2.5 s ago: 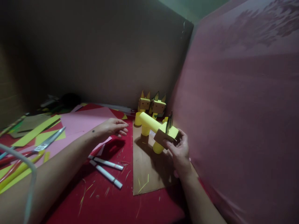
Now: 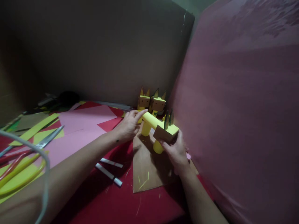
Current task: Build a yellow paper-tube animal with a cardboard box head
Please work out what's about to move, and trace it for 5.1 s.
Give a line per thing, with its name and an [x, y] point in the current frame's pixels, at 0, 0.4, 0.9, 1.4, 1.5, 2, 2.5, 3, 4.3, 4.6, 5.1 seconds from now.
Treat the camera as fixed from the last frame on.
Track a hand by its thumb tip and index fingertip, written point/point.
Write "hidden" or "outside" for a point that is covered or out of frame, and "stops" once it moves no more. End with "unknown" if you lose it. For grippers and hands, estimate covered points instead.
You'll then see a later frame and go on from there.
left hand: [138, 126]/[147, 111] [145, 130]/[153, 117] [145, 128]/[152, 117] [146, 129]/[155, 116] [146, 130]/[155, 117] [143, 124]/[145, 108] [152, 134]/[149, 123] [148, 135]/[147, 126] [142, 113]/[144, 118] stops

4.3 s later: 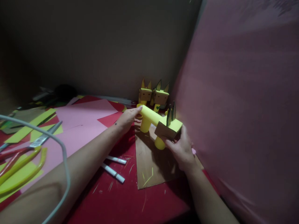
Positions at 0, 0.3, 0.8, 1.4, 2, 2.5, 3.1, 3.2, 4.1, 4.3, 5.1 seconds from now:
left hand: [144, 106]/[145, 112] [145, 105]/[145, 114] [146, 106]/[146, 114] [146, 106]/[147, 113] [144, 107]/[146, 113] [145, 107]/[146, 114] [146, 108]/[145, 112] [145, 106]/[145, 112] [136, 107]/[137, 114] [139, 115]/[138, 115] [144, 133]/[147, 125]
right hand: [161, 136]/[172, 122] [161, 136]/[172, 122] [160, 136]/[172, 123] [160, 139]/[172, 122] [160, 141]/[171, 124] [161, 139]/[171, 124] [162, 140]/[173, 121] [163, 140]/[173, 121] [160, 140]/[170, 123] [162, 143]/[169, 124] [166, 140]/[170, 126]

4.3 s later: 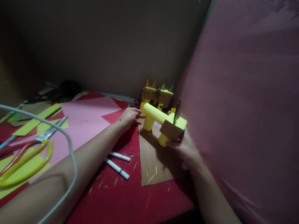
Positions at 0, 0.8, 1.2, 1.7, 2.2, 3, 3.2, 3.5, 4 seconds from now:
left hand: [143, 113]/[142, 113] [148, 131]/[151, 123] [139, 131]/[148, 124] [142, 128]/[149, 117] [143, 119]/[148, 111] [146, 125]/[151, 116] [147, 124]/[150, 115] [143, 126]/[151, 116] [138, 98]/[137, 98]
right hand: [166, 141]/[173, 124] [169, 139]/[174, 125] [167, 141]/[172, 125] [168, 137]/[181, 117] [170, 134]/[181, 116] [171, 133]/[180, 117] [172, 133]/[182, 116] [171, 133]/[182, 116] [181, 131]/[195, 121]

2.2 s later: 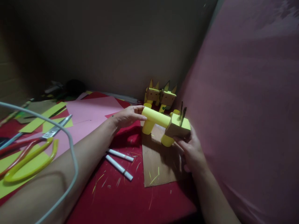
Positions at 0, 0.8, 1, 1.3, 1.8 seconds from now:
left hand: [147, 120]/[151, 111] [149, 126]/[154, 117] [150, 125]/[154, 116] [147, 127]/[154, 117] [141, 99]/[140, 99]
right hand: [174, 135]/[184, 118] [174, 135]/[184, 119] [175, 134]/[185, 118] [174, 135]/[185, 118] [185, 133]/[198, 123]

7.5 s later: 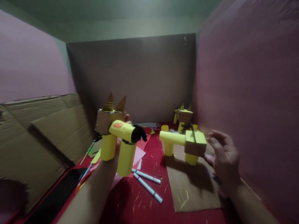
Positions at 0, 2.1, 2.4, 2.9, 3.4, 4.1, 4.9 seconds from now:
yellow tube animal with drawn face, orange markings and black tail: [119, 131] [130, 119] [131, 119] [132, 120] [133, 120] [162, 103] [168, 115]
left hand: [114, 120]/[124, 116] [114, 120]/[117, 113] [118, 123]/[121, 114] [116, 123]/[120, 115] [118, 121]/[121, 115] [161, 106]/[159, 98] [167, 119]/[166, 112]
right hand: [211, 138]/[211, 134] [205, 144]/[211, 133] [205, 145]/[211, 133] [205, 145]/[211, 133] [205, 145]/[211, 133] [204, 146]/[210, 134] [203, 146]/[209, 133]

